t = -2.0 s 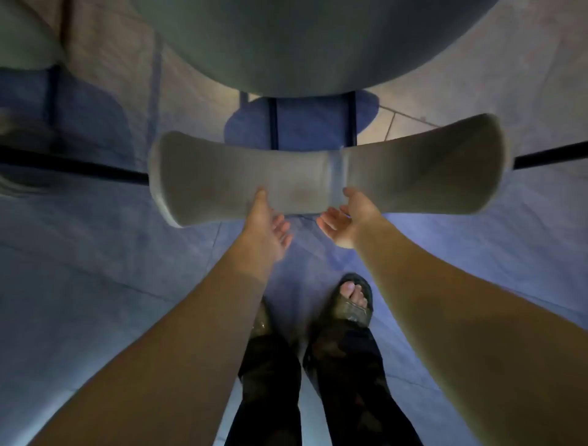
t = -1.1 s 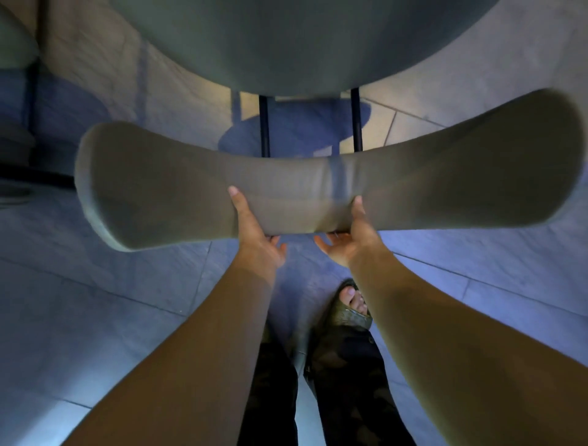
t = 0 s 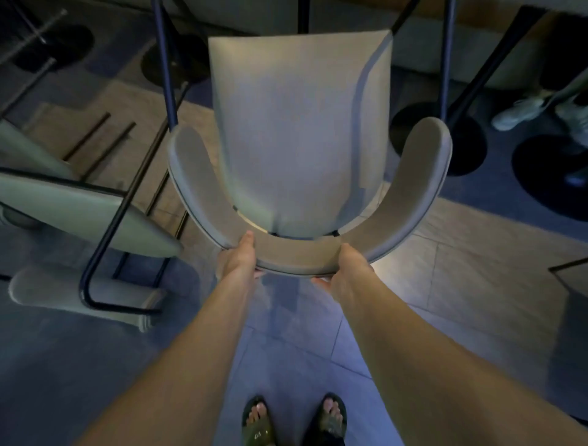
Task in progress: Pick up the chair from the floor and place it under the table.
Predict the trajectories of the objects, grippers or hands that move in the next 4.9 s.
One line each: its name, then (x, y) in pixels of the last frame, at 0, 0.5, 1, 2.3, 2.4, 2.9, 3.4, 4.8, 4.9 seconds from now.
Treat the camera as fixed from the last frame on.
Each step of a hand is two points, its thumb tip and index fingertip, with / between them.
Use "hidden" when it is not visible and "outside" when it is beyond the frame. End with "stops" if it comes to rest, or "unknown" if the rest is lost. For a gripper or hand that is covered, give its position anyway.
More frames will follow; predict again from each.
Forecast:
beige padded chair with black metal frame: (301, 161) (303, 136) (304, 112) (300, 105) (302, 104) (315, 101) (315, 96) (279, 131) (279, 131)
left hand: (253, 232)/(243, 245) (244, 176)/(242, 187) (245, 114)/(242, 130) (252, 102)/(227, 117) (247, 96)/(216, 106) (251, 82)/(226, 90) (249, 79)/(242, 105) outside outside
right hand: (332, 240)/(337, 253) (338, 189)/(341, 199) (335, 130)/(358, 153) (356, 110)/(369, 113) (351, 114)/(363, 117) (346, 118)/(361, 130) (343, 102)/(346, 127) outside outside

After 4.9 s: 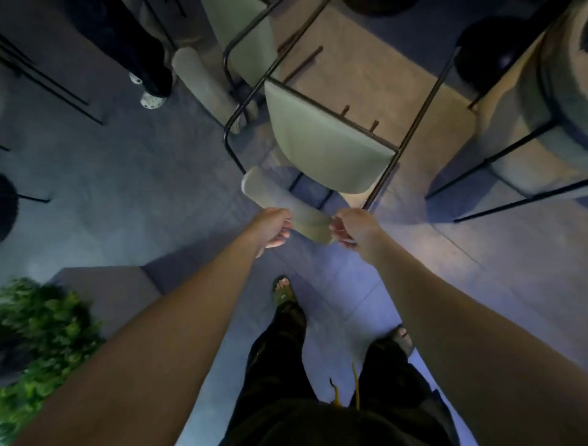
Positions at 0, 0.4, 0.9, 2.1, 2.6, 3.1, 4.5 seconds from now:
beige padded chair with black metal frame: (322, 147) (322, 147) (322, 147) (325, 184) (322, 172) (329, 128) (366, 25)
left hand: (290, 212)/(292, 216) (274, 192)/(277, 193) (271, 195)/(274, 200) (273, 194)/(276, 208) (269, 186)/(271, 203) (268, 169)/(267, 178) (322, 30)/(315, 37)
right hand: (338, 216)/(336, 223) (307, 194)/(301, 196) (300, 215)/(297, 214) (309, 219)/(300, 225) (308, 214)/(299, 225) (316, 200)/(310, 216) (375, 63)/(379, 75)

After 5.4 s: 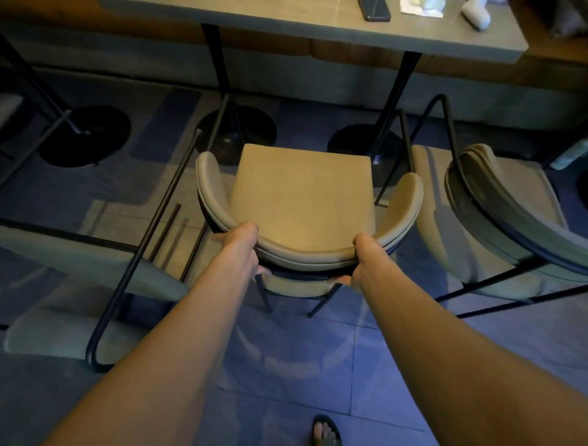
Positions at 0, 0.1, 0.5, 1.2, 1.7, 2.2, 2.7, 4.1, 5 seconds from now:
beige padded chair with black metal frame: (305, 204) (307, 201) (322, 183) (332, 179) (315, 188) stops
beige padded chair with black metal frame: (96, 269) (96, 269) (96, 269) (96, 269) (96, 269) (96, 269) (157, 281) (155, 256) (100, 184)
left hand: (259, 230)/(236, 236) (262, 226)/(239, 229) (287, 192)/(264, 200) (241, 238)/(257, 245) (23, 370)/(17, 372) (9, 391)/(6, 393) (66, 352)/(79, 366) (73, 344)/(93, 354) outside
right hand: (345, 244)/(354, 249) (348, 238)/(358, 243) (363, 205)/(370, 213) (367, 230)/(352, 250) (139, 354)/(125, 365) (68, 390)/(57, 397) (113, 362)/(115, 383) (129, 343)/(136, 363) (83, 264)/(82, 278)

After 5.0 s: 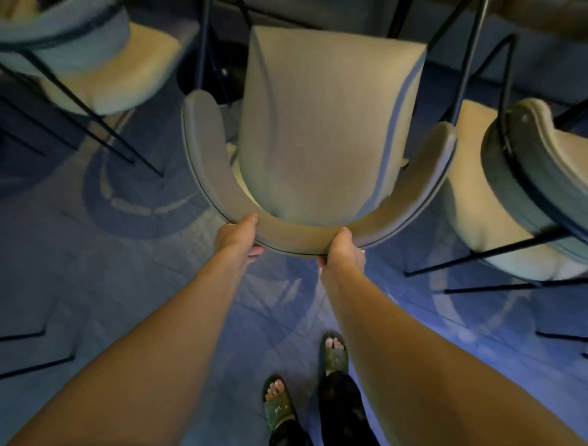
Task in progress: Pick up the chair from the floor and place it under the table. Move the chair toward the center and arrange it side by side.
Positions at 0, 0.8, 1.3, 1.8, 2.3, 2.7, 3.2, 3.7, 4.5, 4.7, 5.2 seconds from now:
beige padded chair with black metal frame: (519, 193) (519, 193) (519, 193) (519, 193) (519, 193) (519, 193) (519, 193) (519, 193) (519, 193) (531, 187) (529, 188)
beige padded chair with black metal frame: (326, 143) (326, 116) (332, 107) (330, 110) (327, 116) (341, 108) (347, 99) (353, 110) (345, 106) stops
left hand: (255, 213)/(251, 226) (276, 134)/(260, 139) (285, 111)/(270, 115) (287, 99)/(263, 106) (269, 76)/(252, 80) (280, 52)/(267, 57) (289, 40)/(276, 42) (300, 54)/(285, 57) (473, 45)/(472, 54) (562, 92)/(520, 113) (577, 162)/(546, 166)
right hand: (343, 231)/(338, 245) (356, 142)/(366, 158) (362, 120)/(371, 137) (392, 78)/(402, 122) (402, 99)/(409, 116) (408, 96)/(413, 110) (413, 81)/(416, 97) (427, 91)/(428, 108) outside outside outside

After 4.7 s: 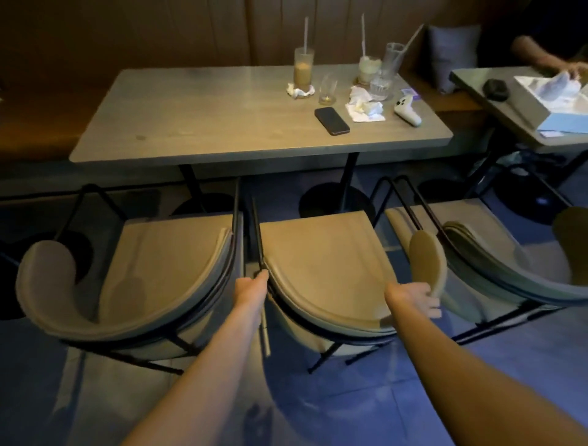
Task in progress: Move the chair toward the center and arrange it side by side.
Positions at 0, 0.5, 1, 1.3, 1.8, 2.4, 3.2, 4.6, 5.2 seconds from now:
beige padded chair with black metal frame: (331, 274) (331, 273) (323, 265) (320, 260) (321, 262) (319, 265) (311, 257) (316, 262) (316, 262)
beige padded chair with black metal frame: (164, 280) (164, 280) (164, 280) (164, 280) (164, 280) (164, 280) (169, 281) (175, 260) (175, 260)
left hand: (267, 269)/(259, 280) (312, 296)/(303, 298) (291, 277)/(280, 277) (286, 269)/(276, 269) (286, 275)/(278, 276) (250, 258)/(250, 267) (225, 254)/(210, 255) (230, 264)/(215, 266) (404, 253)/(408, 255)
right hand: (404, 293)/(425, 294) (410, 298)/(430, 302) (390, 286)/(406, 283) (384, 281)/(395, 274) (385, 286)/(402, 284) (364, 274)/(392, 253) (252, 257)/(261, 254) (275, 263)/(284, 263) (537, 262)/(531, 271)

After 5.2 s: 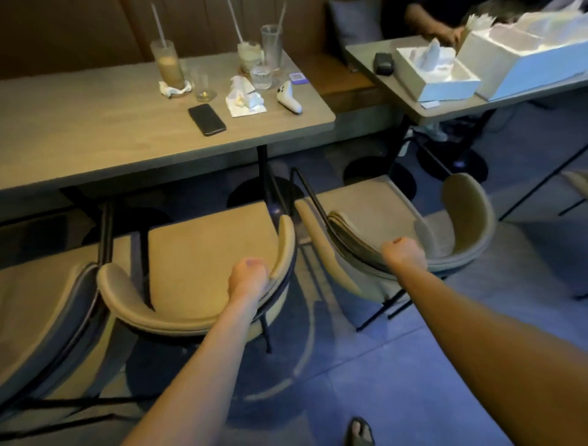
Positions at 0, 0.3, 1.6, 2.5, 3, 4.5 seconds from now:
beige padded chair with black metal frame: (381, 230) (375, 233) (352, 240) (344, 233) (345, 236) (347, 237)
left hand: (259, 263)/(266, 263) (364, 238)/(354, 250) (358, 239)/(341, 247) (342, 232)/(325, 238) (339, 233)/(322, 238) (342, 236)/(327, 242)
right hand: (391, 247)/(388, 256) (456, 242)/(471, 246) (421, 249)/(423, 259) (419, 238)/(417, 248) (418, 245)/(422, 247) (427, 245)/(439, 246)

